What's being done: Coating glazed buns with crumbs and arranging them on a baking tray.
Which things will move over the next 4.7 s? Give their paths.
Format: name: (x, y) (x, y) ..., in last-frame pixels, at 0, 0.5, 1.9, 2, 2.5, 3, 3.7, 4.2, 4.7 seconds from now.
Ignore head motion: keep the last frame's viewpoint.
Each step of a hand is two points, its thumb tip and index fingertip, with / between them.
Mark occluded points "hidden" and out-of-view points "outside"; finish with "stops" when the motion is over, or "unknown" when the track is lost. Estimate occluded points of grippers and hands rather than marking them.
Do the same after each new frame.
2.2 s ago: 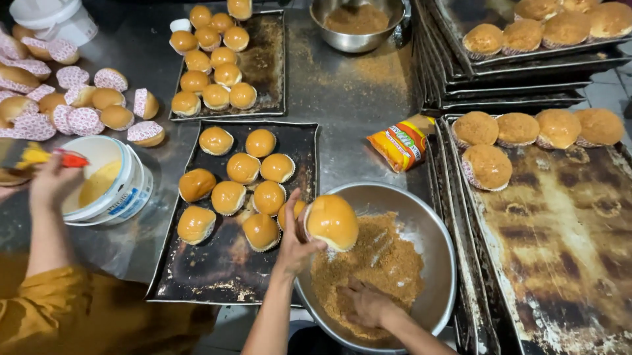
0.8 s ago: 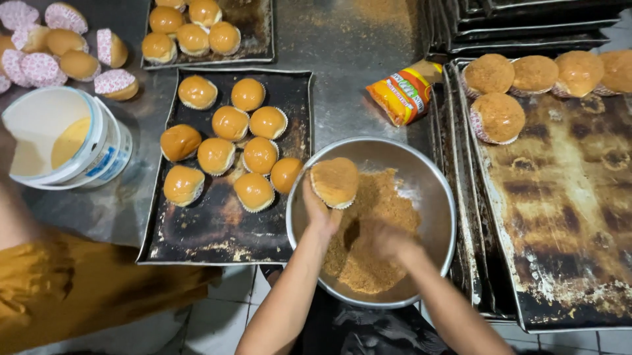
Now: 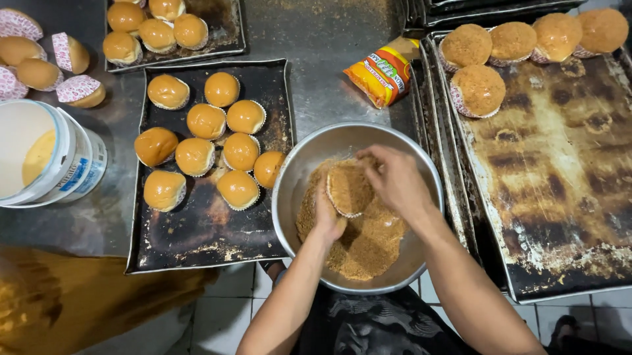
round glazed bun in paper liner: (349, 188) (322, 182) (363, 185) (373, 182) (562, 78) (532, 74) (521, 80) stops
round glazed bun in paper liner: hidden hidden (270, 234) (270, 234) (270, 234) (270, 234) (244, 226) (205, 229) (294, 190)
left hand: (323, 166)/(342, 168) (296, 180)/(316, 172) (334, 180)/(351, 172) (333, 176)/(351, 168) (319, 205)/(316, 182) (252, 252)/(207, 225) (262, 246)/(218, 220) (186, 237)/(194, 219) (263, 177)/(284, 169)
right hand: (365, 172)/(357, 162) (358, 244)/(361, 236) (363, 214)/(393, 154) (374, 213)/(409, 152) (535, 101)/(606, 49) (516, 93)/(579, 41) (314, 244)/(314, 222) (327, 245)/(329, 217) (368, 219)/(363, 204)

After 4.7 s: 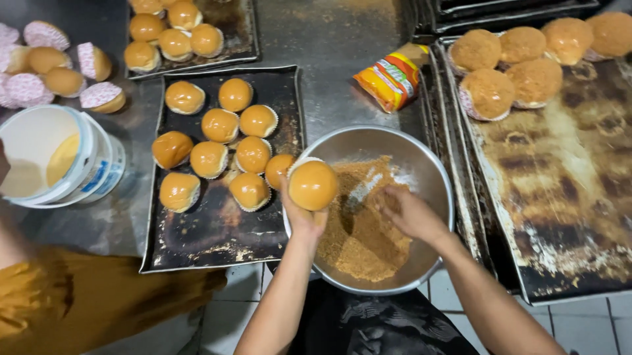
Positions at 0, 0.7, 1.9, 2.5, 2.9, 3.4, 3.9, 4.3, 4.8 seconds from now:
round glazed bun in paper liner: (312, 184) (344, 186) (338, 187) (361, 192) (340, 181) (348, 182) (354, 188) (371, 176) (406, 180)
left hand: (279, 175)/(297, 168) (313, 175)/(329, 170) (313, 179)/(333, 175) (344, 171)/(361, 172) (320, 171)/(331, 168) (322, 171)/(323, 173) (329, 176)/(333, 173) (350, 168)/(346, 154) (353, 174)/(361, 174)
right hand: (381, 217)/(376, 202) (380, 180)/(374, 165) (363, 249)/(359, 238) (385, 184)/(375, 175) (384, 216)/(383, 204) (368, 220)/(358, 210) (394, 198)/(387, 178) (389, 215)/(394, 170) (374, 220)/(393, 155)

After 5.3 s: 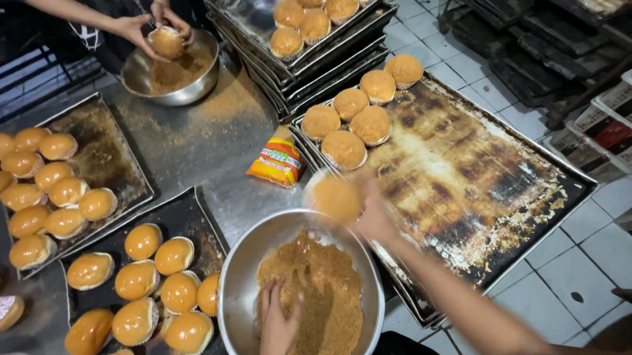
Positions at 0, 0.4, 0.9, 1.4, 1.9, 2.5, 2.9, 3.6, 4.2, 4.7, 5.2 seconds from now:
round glazed bun in paper liner: (334, 197) (407, 109) hidden hidden hidden (396, 118) stops
round glazed bun in paper liner: (189, 332) (189, 332) (189, 332) (186, 339) outside (219, 320) (253, 292) (260, 280) (261, 278) (286, 283) (265, 285)
left hand: (293, 295)/(280, 274) (275, 313)/(265, 296) outside (207, 338)/outside outside (179, 349)/(203, 307) (210, 312)/(230, 288) (229, 295)/(250, 275) (227, 301)/(246, 277) (252, 289)/(276, 270) (236, 295)/(253, 285)
right hand: (335, 224)/(355, 171) (398, 128)/(424, 89) (375, 121)/(369, 113) (274, 296)/(266, 282) outside/(267, 353) outside/(308, 331) (296, 300)/(289, 284) (265, 272)/(256, 265) (314, 327)/(302, 315) (273, 267)/(263, 262) (321, 336)/(324, 311)

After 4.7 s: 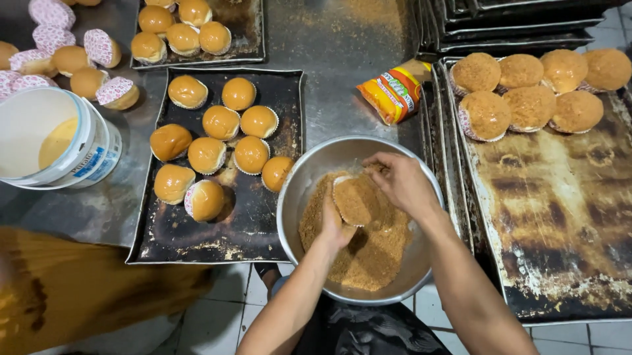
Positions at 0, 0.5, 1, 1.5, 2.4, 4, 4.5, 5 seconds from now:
round glazed bun in paper liner: (355, 200) (328, 191) (345, 199) (341, 195) (396, 177) hidden hidden hidden
round glazed bun in paper liner: (204, 200) (204, 200) (204, 200) (204, 200) (204, 200) (204, 200) (203, 200) (203, 186)
left hand: (329, 186)/(354, 184) (304, 184)/(320, 185) (331, 177)/(353, 181) (317, 174)/(326, 176) (344, 210)/(338, 193) (224, 224)/(173, 215) (210, 213)/(195, 217) (205, 192)/(197, 200)
right hand: (371, 177)/(363, 167) (363, 260)/(371, 244) (379, 210)/(371, 197) (383, 202)/(375, 181) (392, 203)/(418, 158) (454, 168)/(454, 146) (324, 229)/(324, 199) (312, 256)/(305, 231)

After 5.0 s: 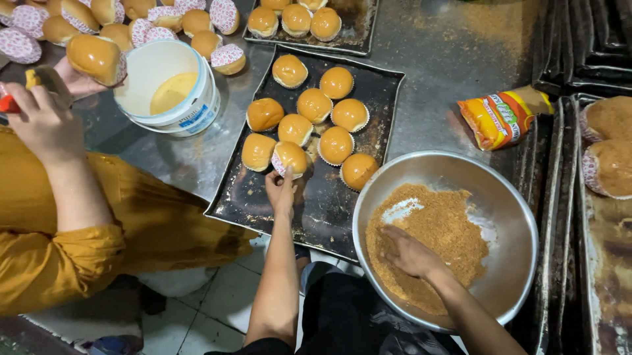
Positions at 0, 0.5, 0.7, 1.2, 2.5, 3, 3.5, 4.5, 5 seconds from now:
round glazed bun in paper liner: (289, 160) (296, 162) (300, 174) (376, 178) (414, 189) (436, 212) (413, 201) (425, 209) (407, 201)
left hand: (291, 166)/(280, 171) (286, 166)/(283, 158) (270, 177)/(300, 161) (353, 166)/(367, 160) (393, 178)/(409, 180) (429, 189)/(435, 196) (399, 181)/(418, 187) (414, 191)/(436, 196) (390, 187)/(408, 189)
right hand: (384, 256)/(380, 229) (384, 256)/(380, 230) (393, 275)/(394, 271) (448, 262)/(446, 244) (430, 289)/(424, 273) (479, 200)/(472, 183) (431, 291)/(433, 271) (481, 216)/(475, 204) (439, 267)/(439, 272)

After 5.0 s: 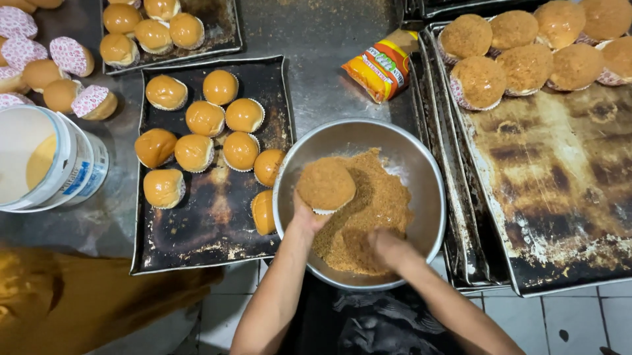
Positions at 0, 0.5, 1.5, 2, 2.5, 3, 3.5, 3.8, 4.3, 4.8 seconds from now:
round glazed bun in paper liner: (326, 184) (341, 190) (434, 159) (501, 130) stops
round glazed bun in paper liner: (264, 212) (264, 212) (264, 212) (264, 212) (264, 214) (211, 214) (249, 193) (303, 180) (353, 188) (340, 184)
left hand: (300, 179)/(320, 174) (329, 171)/(333, 168) (345, 160)/(353, 149) (235, 212)/(217, 196) (278, 241)/(237, 201) (219, 233)/(186, 220) (207, 197)/(238, 170) (265, 175)/(287, 165) (332, 166)/(346, 167) (315, 167)/(333, 166)
right hand: (367, 238)/(375, 239) (370, 214)/(369, 170) (428, 185)/(486, 136) (489, 156)/(557, 122) (342, 192)/(350, 160) (338, 239)/(340, 212) (346, 272)/(346, 232) (373, 244)/(377, 240) (382, 181)/(374, 171) (372, 178)/(378, 174)

